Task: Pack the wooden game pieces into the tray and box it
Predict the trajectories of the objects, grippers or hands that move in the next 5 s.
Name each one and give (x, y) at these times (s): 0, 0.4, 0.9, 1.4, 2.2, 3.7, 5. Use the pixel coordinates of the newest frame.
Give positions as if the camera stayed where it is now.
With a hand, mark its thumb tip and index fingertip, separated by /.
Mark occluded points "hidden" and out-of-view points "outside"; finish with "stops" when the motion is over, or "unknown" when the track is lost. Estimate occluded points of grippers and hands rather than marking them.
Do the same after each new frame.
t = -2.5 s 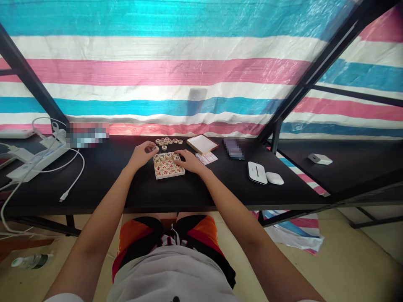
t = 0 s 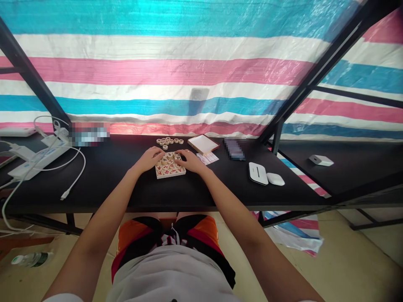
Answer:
round wooden chess piece: (165, 147) (165, 147) (151, 150) (151, 148) hidden hidden hidden
round wooden chess piece: (162, 143) (162, 143) (162, 143) (162, 143) hidden (151, 153) (151, 153)
left hand: (164, 153)/(164, 156) (153, 149)/(163, 145) (147, 151)/(153, 149) (153, 150)/(154, 149) (168, 155)/(171, 150) (152, 155)/(150, 155) (153, 155)/(153, 153)

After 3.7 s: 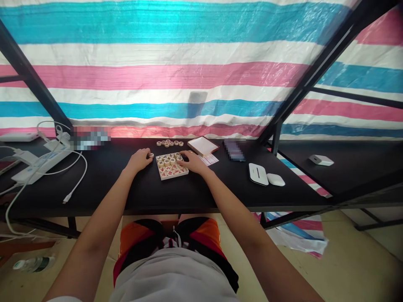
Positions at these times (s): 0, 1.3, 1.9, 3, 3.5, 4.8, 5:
left hand: (152, 157)/(150, 157) (154, 158)/(154, 155) (154, 157)/(153, 155) (154, 157)/(153, 155) (154, 157)/(154, 155) (161, 158)/(163, 154) (168, 170)/(169, 166)

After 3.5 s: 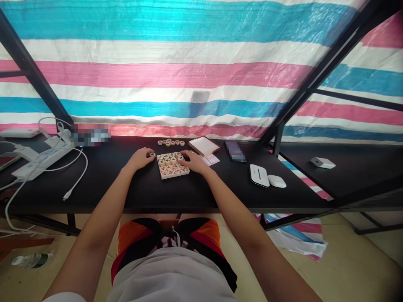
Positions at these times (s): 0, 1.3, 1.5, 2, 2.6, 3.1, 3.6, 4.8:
round wooden chess piece: (152, 154) (160, 156) hidden hidden hidden hidden hidden hidden
round wooden chess piece: (182, 143) (182, 143) (182, 143) (182, 143) (182, 143) (182, 143) (182, 143) (187, 153)
left hand: (155, 156)/(154, 154) (162, 157)/(163, 153) (168, 170)/(170, 165) (169, 169)/(167, 169) (169, 163)/(168, 157) (171, 167)/(170, 154) (169, 169)/(169, 155) (166, 170)/(169, 156)
right hand: (179, 161)/(180, 153) (179, 161)/(180, 153) (179, 161)/(179, 153) (182, 158)/(179, 153) (183, 159)/(180, 154) (183, 159)/(180, 154) (184, 155)/(181, 152) (186, 155)/(185, 154)

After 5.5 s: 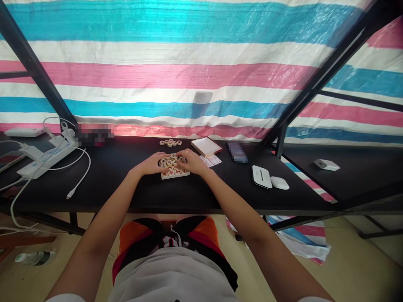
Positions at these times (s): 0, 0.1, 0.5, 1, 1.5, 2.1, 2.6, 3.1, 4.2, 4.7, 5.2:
right hand: (178, 162)/(175, 157) (175, 165)/(173, 160) (171, 170)/(172, 168) (171, 170)/(170, 167) (171, 169)/(170, 166) (172, 168)/(171, 166) (172, 168)/(171, 166) (172, 167)/(171, 165) (178, 158)/(177, 159) stops

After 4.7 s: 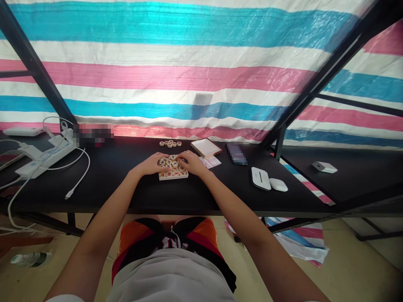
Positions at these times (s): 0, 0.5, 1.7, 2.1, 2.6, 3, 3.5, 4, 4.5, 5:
round wooden chess piece: (179, 143) (179, 143) (179, 143) (179, 143) (179, 143) (181, 147) (184, 151) (184, 155) (180, 162) hidden
right hand: (178, 159)/(176, 160) (178, 159)/(177, 160) (179, 159)/(177, 160) (180, 158)/(178, 158) (188, 154)/(182, 150) unknown

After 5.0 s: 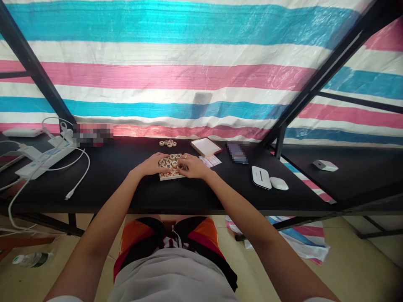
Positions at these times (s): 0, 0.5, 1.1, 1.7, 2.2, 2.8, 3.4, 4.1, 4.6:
round wooden chess piece: (174, 143) (174, 143) (174, 143) (174, 143) (174, 143) (174, 143) (174, 143) (177, 146) (190, 157)
right hand: (178, 170)/(178, 169) (182, 163)/(180, 157) (178, 170)/(176, 156) (179, 168)/(177, 156) (181, 168)/(177, 157) (180, 166)/(177, 156) (182, 156)/(177, 153) (182, 150)/(174, 146) (189, 158)/(188, 158)

